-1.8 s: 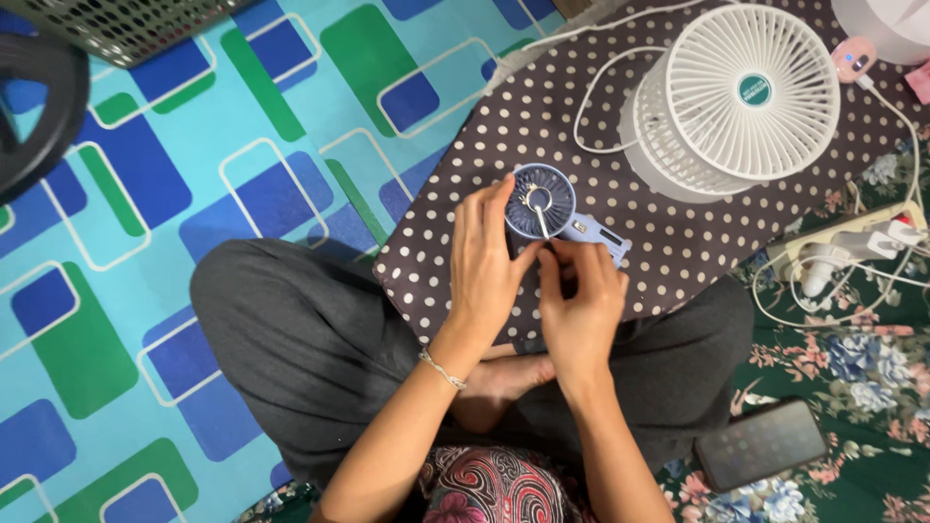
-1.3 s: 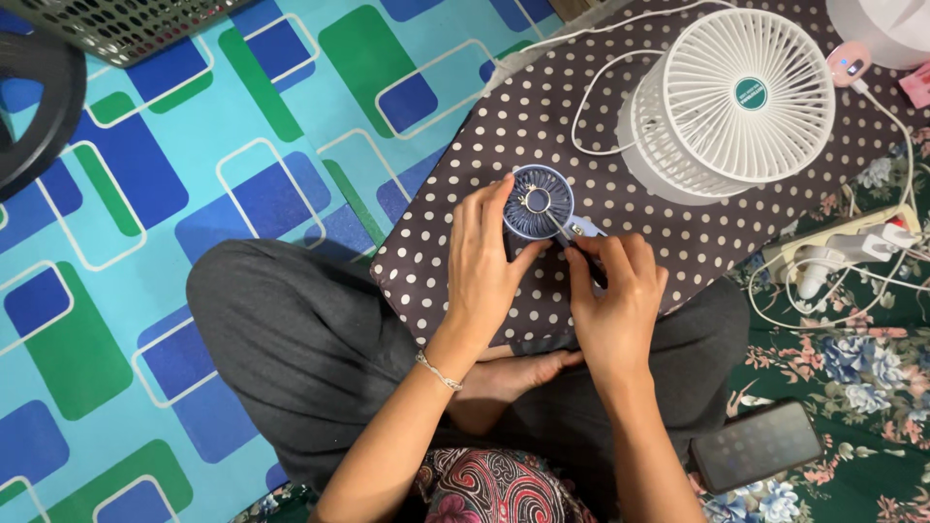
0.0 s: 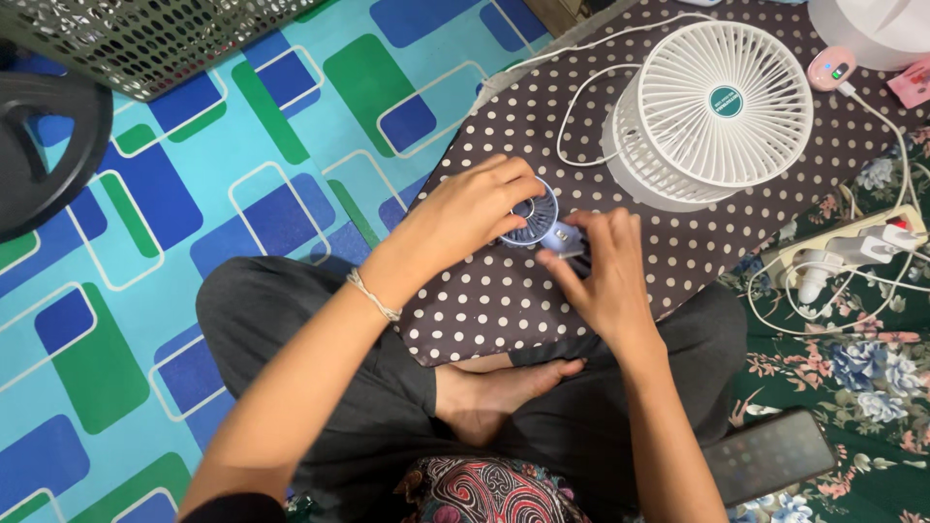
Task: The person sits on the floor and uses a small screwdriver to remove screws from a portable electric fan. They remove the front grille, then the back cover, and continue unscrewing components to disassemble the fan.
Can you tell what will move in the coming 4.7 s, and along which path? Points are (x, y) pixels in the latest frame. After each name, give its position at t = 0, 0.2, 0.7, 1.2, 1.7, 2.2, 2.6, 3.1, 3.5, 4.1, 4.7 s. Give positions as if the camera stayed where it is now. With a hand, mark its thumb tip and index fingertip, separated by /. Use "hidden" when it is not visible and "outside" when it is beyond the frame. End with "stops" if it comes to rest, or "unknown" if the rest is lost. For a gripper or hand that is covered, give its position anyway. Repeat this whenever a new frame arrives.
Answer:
small blue handheld fan: (543, 227) (549, 222) (549, 228) (547, 230) (534, 253) (528, 255) (523, 251) (527, 254) (530, 255) (531, 269) (511, 314)
small black screwdriver: (578, 261) (584, 263) (586, 274) (587, 273) (565, 303) (593, 268) (579, 263) (570, 258) (583, 245) (582, 239) (616, 237)
silver ring: (523, 225) (523, 225) (523, 225) (523, 225) (523, 225) (523, 225) (523, 225) (523, 225) (555, 227) (541, 230) (532, 223)
left hand: (522, 230)/(538, 194) (513, 215)/(531, 202) (504, 219)/(530, 207) (508, 215)/(529, 202) (502, 241)/(528, 182) (539, 272)/(514, 210) (534, 262)/(513, 213) (535, 264)/(521, 213) (538, 257)/(523, 209) (545, 237)/(549, 210) (544, 237)/(537, 183)
right hand: (542, 258)/(572, 223) (543, 261)/(566, 222) (547, 268)/(567, 227) (548, 268)/(566, 227) (529, 300)/(568, 262) (589, 271)/(594, 255) (578, 271)/(578, 256) (573, 261)/(572, 251) (577, 250)/(580, 237) (581, 245)/(568, 228) (600, 246)/(606, 219)

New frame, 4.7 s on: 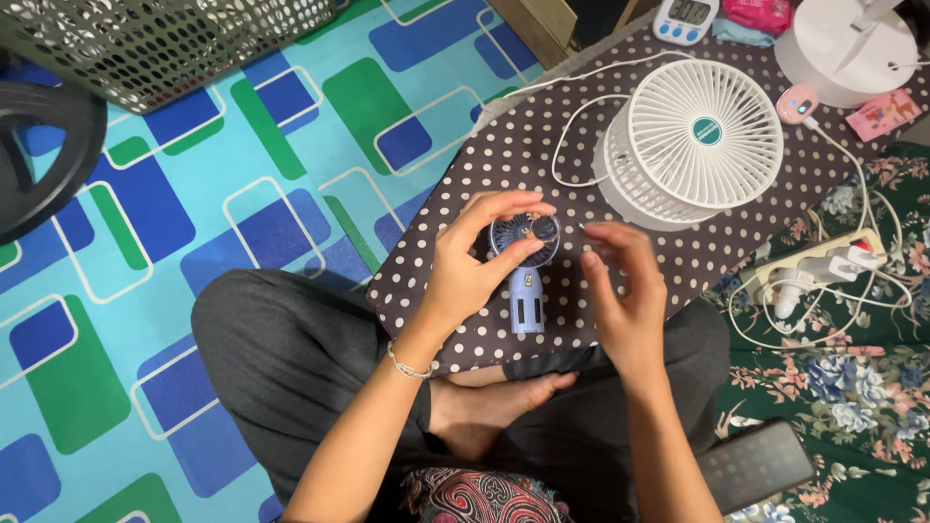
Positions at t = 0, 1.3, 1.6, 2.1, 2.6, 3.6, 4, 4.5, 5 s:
silver ring: (529, 228) (535, 255) (520, 273) (530, 255) (511, 226) (472, 264) (476, 237) (541, 239) (640, 241)
left hand: (538, 244)/(533, 193) (580, 237)/(547, 129) (593, 250)/(559, 123) (598, 229)/(564, 127) (549, 167)/(438, 81) (526, 230)/(488, 129) (506, 189)/(430, 123) (539, 250)/(501, 132) (543, 285)/(601, 226)
right hand: (588, 256)/(593, 231) (546, 265)/(616, 173) (533, 283)/(594, 173) (533, 262)/(563, 191) (550, 235)/(599, 165) (609, 250)/(626, 220) (613, 244)/(638, 218) (524, 294)/(519, 264) (628, 245)/(651, 205)

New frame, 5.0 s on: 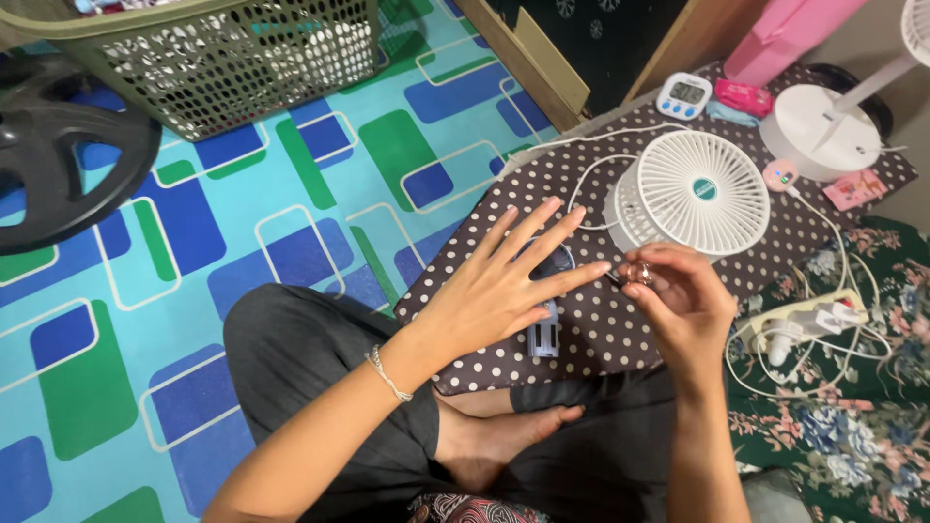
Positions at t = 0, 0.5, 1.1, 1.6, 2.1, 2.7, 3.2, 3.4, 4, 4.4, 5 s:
small blue handheld fan: (545, 307) (545, 307) (545, 307) (545, 307) (545, 307) (545, 307) (545, 307) (545, 307) (545, 307) (538, 285) (542, 276)
small black screwdriver: (616, 279) (616, 279) (616, 279) (616, 279) hidden hidden hidden hidden hidden (610, 298) (602, 291)
silver ring: (642, 273) (565, 307) (479, 200) (491, 209) (554, 278) (569, 273) (562, 274) (540, 289) (490, 278) (518, 341) (519, 366)
left hand: (551, 320)/(607, 266) (561, 329)/(566, 300) (512, 210)/(485, 137) (478, 202)/(496, 150) (549, 291)/(604, 225) (544, 288)/(611, 234) (561, 274)/(516, 189) (568, 274)/(521, 193) (523, 243)/(508, 191) (551, 335)/(508, 243) (540, 354)/(513, 274)
right hand: (626, 288)/(647, 255) (560, 320)/(564, 290) (613, 262)/(655, 225) (593, 272)/(618, 243) (570, 296)/(588, 244) (571, 286)/(584, 248) (559, 295)/(579, 244) (544, 308)/(564, 239) (602, 278)/(623, 228) (612, 305)/(618, 290) (589, 293)/(604, 276)

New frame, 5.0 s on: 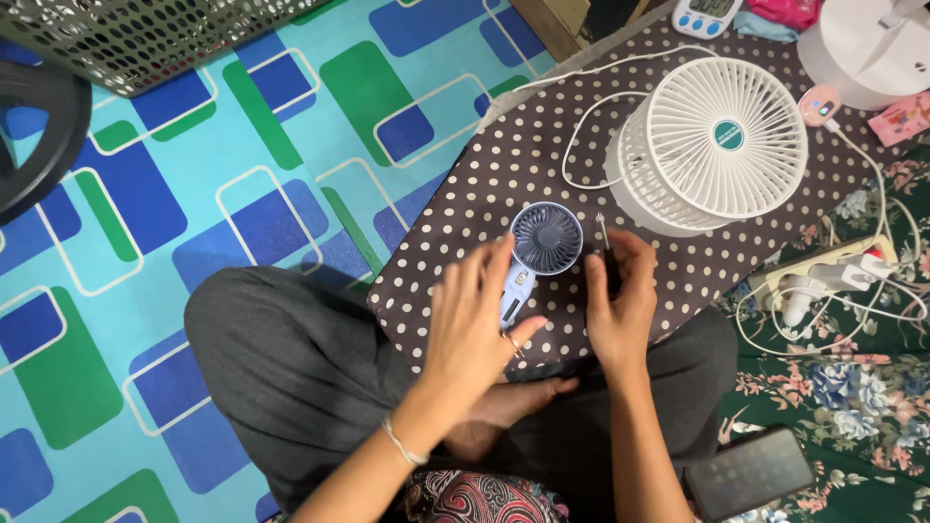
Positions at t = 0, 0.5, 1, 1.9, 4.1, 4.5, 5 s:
small blue handheld fan: (533, 261) (540, 244) (516, 213) (468, 204) (400, 235) (387, 234) (408, 213)
small black screwdriver: (609, 257) (595, 268) (576, 271) hidden hidden hidden hidden
silver ring: (513, 344) (489, 319) (508, 300) (449, 266) (394, 326) (381, 317) (394, 304)
left hand: (537, 328)/(503, 240) (527, 290)/(520, 241) (543, 276)/(476, 187) (477, 221)/(408, 154) (403, 253)/(339, 178) (392, 248)/(343, 188) (411, 236)/(368, 178)
right hand: (593, 255)/(612, 234) (571, 270)/(582, 237) (538, 286)/(551, 249) (579, 263)/(566, 252) (417, 255)/(399, 218) (464, 233)/(473, 202) (577, 286)/(580, 241)

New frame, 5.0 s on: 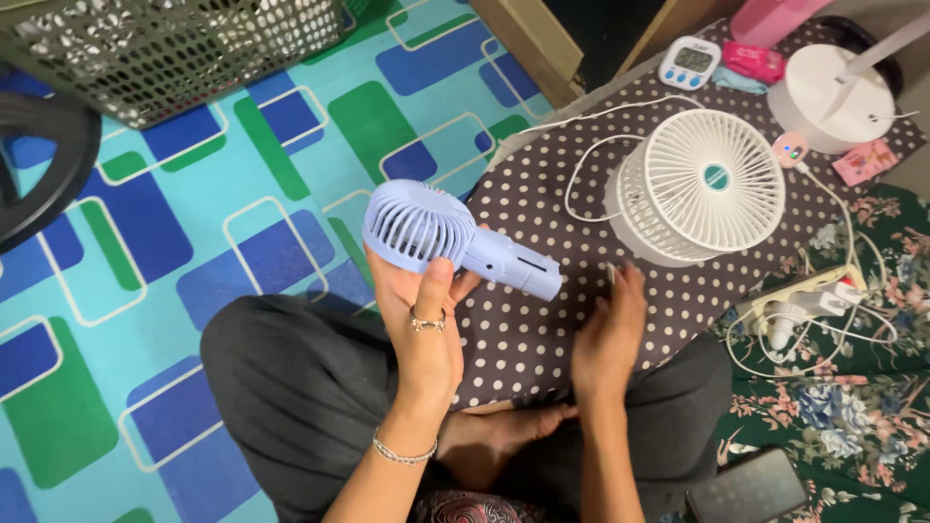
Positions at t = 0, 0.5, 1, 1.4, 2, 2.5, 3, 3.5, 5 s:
small blue handheld fan: (455, 240) (508, 259) (509, 237) (520, 259) (520, 270) (518, 259) (503, 255) (500, 256) (522, 262)
small black screwdriver: hidden hidden hidden (644, 337) (587, 331) (568, 310) (549, 300) (562, 306) (562, 302)
silver ring: (427, 323) (468, 347) (477, 312) (501, 327) (502, 328) (500, 312) (496, 307) (495, 312) (500, 296)
left hand: (449, 260)/(404, 205) (497, 283)/(454, 217) (508, 257)/(449, 199) (533, 287)/(463, 216) (534, 293)/(477, 223) (530, 282)/(473, 214) (521, 270)/(454, 221) (520, 276)/(451, 222) (533, 267)/(492, 208)
right hand: (585, 310)/(589, 267) (452, 364)/(457, 310) (487, 401)/(481, 357) (640, 355)/(640, 333) (586, 338)/(589, 324) (570, 318)/(577, 314) (548, 308)/(553, 310) (569, 313)/(559, 312) (600, 323)/(583, 305)

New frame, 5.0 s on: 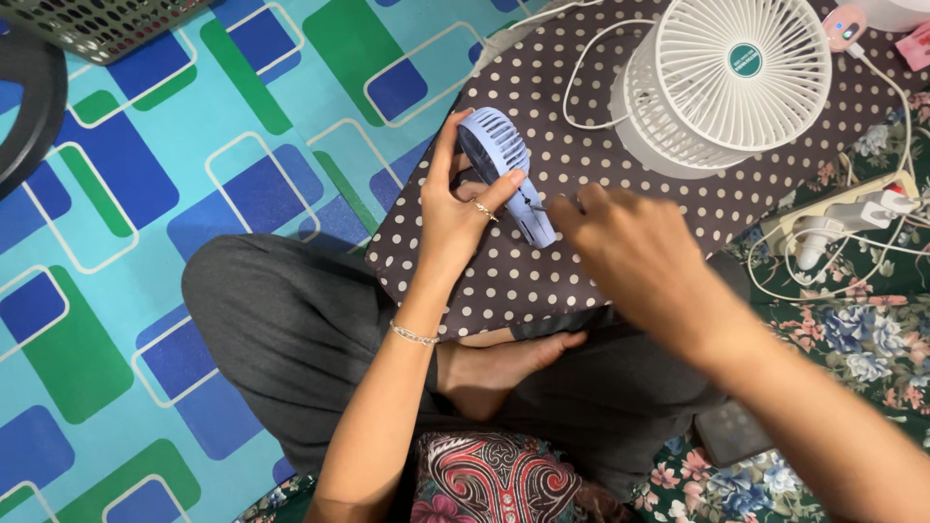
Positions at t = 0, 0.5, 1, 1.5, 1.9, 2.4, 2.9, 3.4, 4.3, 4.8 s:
small blue handheld fan: (506, 170) (510, 166) (499, 171) (497, 172) (489, 178) (492, 183) (496, 182) (498, 179) (494, 172) (495, 170)
small black screwdriver: (549, 211) (540, 207) (541, 212) (551, 234) (543, 239) (562, 252) (574, 246) (574, 224) (557, 240) (557, 237)
silver ring: (484, 211) (490, 204) (497, 217) (495, 227) (500, 235) (495, 236) (497, 235) (500, 235) (504, 223) (501, 222)
left hand: (518, 175)/(468, 108) (525, 173)/(475, 105) (525, 181)/(453, 115) (526, 196)/(441, 129) (524, 202)/(430, 145) (520, 203)/(431, 146) (522, 203)/(435, 143) (528, 202)/(445, 135) (523, 192)/(436, 136) (524, 193)/(428, 132)
right hand: (593, 232)/(574, 212) (584, 227)/(575, 211) (577, 248)/(564, 224) (547, 241)/(558, 211) (538, 242)/(553, 203) (556, 254)/(566, 223) (566, 249)/(575, 243) (586, 222)/(573, 237) (551, 235)/(560, 243) (554, 238)/(565, 208)

